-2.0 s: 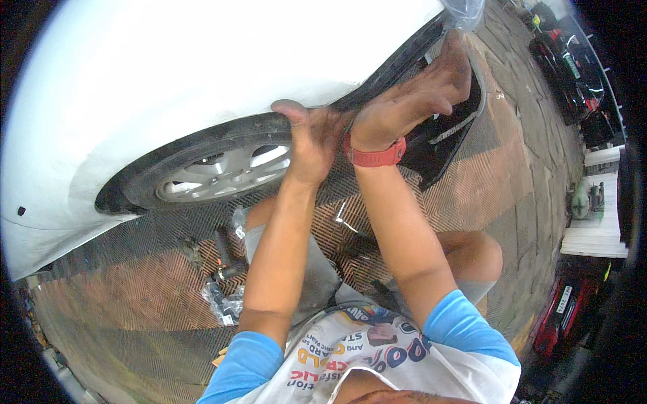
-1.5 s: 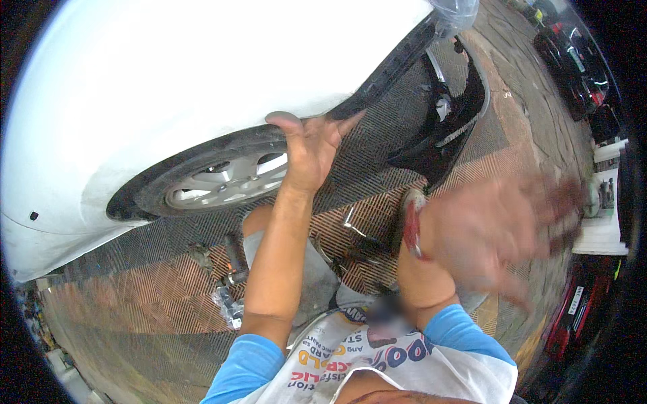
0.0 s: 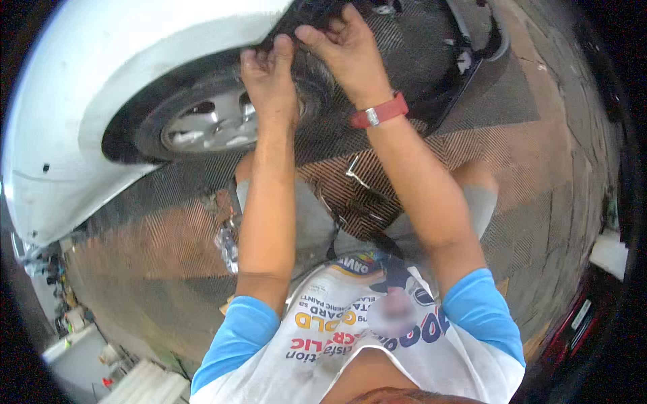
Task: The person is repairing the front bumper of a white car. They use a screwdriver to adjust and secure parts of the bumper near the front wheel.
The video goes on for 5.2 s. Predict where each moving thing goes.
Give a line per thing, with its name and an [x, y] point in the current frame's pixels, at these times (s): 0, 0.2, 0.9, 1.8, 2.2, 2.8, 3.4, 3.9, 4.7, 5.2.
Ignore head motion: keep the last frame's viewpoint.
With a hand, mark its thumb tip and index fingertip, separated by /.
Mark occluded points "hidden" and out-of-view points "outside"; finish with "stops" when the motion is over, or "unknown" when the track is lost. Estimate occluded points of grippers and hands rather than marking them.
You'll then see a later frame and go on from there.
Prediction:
black plastic bumper bracket: [308, 14] [296, 24] hidden outside [346, 4] [355, 9] [349, 16] [336, 16] [396, 63] [379, 84]
left hand: [288, 39]/[269, 30] [233, 68]/[232, 55] [211, 35]/[228, 29] [330, 20]/[324, 16] [348, 17]/[322, 10] [354, 17]/[340, 3] [347, 31]/[336, 16] [331, 30]/[328, 28] [321, 95]/[332, 83] [327, 126]/[321, 110]
right hand: [298, 37]/[320, 20] [321, 30]/[331, 10] [311, 16]/[315, 23] outside outside outside outside [332, 1]/[331, 0] [371, 94]/[370, 49] [358, 116]/[344, 83]

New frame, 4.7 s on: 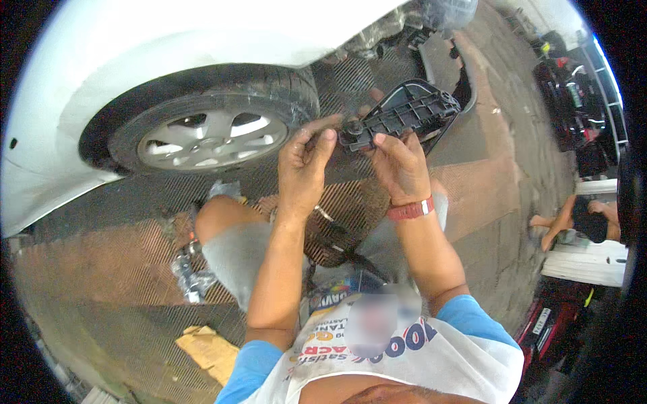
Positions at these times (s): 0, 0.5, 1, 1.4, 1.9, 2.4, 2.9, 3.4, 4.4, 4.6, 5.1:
black plastic bumper bracket: [402, 114] [372, 128] [365, 130] [364, 127] [362, 126] [355, 126] [346, 129] [335, 127] [329, 125] [329, 128] [324, 131]
left hand: [334, 131]/[340, 121] [324, 160]/[319, 144] [325, 165]/[323, 153] [328, 173]/[326, 159] [327, 181]/[327, 165] [326, 179]/[327, 163] [325, 174]/[324, 159] [333, 181]/[333, 164] [338, 181]/[339, 166] [349, 180]/[349, 165] [356, 179]/[354, 164]
right hand: [379, 138]/[378, 97] [354, 154]/[340, 122] [357, 155]/[340, 130] [359, 157]/[340, 141] [358, 163]/[341, 148] [356, 157]/[338, 147] [354, 150]/[336, 148] [354, 146]/[337, 151] [349, 147]/[334, 142] [349, 147]/[333, 141] [344, 149]/[325, 145]

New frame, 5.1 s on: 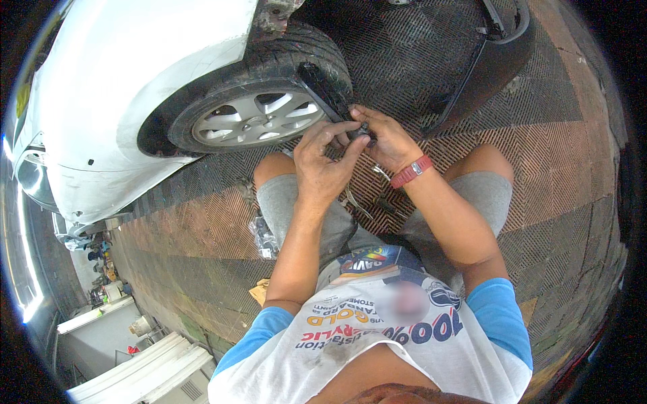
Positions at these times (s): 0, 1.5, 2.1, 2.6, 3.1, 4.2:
black plastic bumper bracket: [326, 96] [347, 93] [365, 58] [311, 1] outside outside
left hand: [362, 141]/[354, 126] [356, 134]/[331, 111] [314, 105]/[319, 78] [287, 48]/[287, 31] [311, 36]/[300, 31] [314, 34]/[300, 30]
right hand: [357, 109]/[346, 107] [362, 98]/[356, 102] [358, 76]/[367, 42] [294, 22]/outside [302, 1]/outside outside

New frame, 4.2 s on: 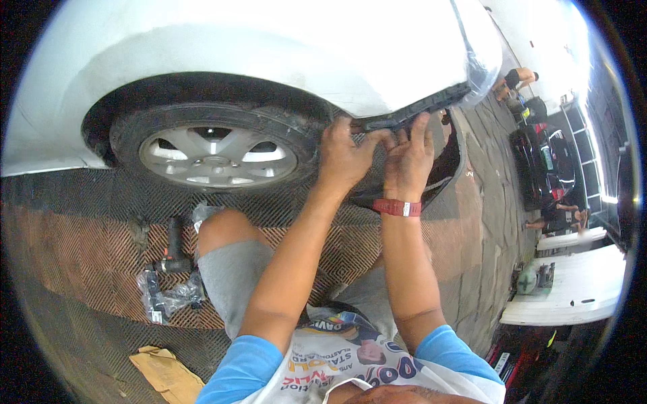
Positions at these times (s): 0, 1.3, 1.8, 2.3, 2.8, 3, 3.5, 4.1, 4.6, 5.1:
black plastic bumper bracket: [417, 108] [410, 112] [385, 93] [380, 83] [387, 90] [388, 92] [381, 86] [389, 93] [389, 95] [374, 87]
left hand: [383, 131]/[366, 117] [386, 124]/[370, 116] [357, 118]/[340, 115] [353, 111]/[334, 99] [363, 109]/[334, 101] [361, 108]/[333, 104] [360, 112]/[336, 107] [353, 110]/[333, 106] [358, 112]/[340, 115] [354, 109]/[338, 103]
right hand: [423, 115]/[414, 110] [440, 101]/[442, 96] [427, 89]/[418, 81] [417, 81]/[413, 81] [430, 86]/[418, 83] [437, 87]/[425, 79] [425, 81]/[414, 84] [401, 95]/[415, 97] [396, 90]/[423, 95] [401, 117]/[388, 106]

